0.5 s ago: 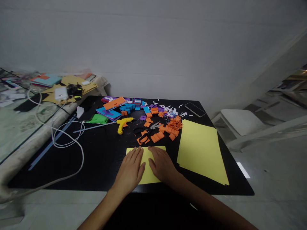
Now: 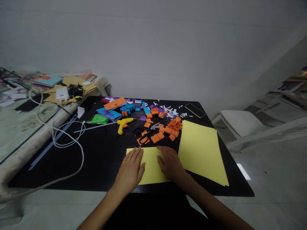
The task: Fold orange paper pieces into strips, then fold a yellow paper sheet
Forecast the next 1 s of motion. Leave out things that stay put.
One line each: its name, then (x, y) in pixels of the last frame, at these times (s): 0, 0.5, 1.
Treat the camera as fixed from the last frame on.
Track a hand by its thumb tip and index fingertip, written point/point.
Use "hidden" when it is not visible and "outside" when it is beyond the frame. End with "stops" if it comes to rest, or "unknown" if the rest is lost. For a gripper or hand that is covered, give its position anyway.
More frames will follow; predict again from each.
right hand: (160, 156)/(156, 148) (151, 158)/(147, 149) (155, 156)/(152, 148)

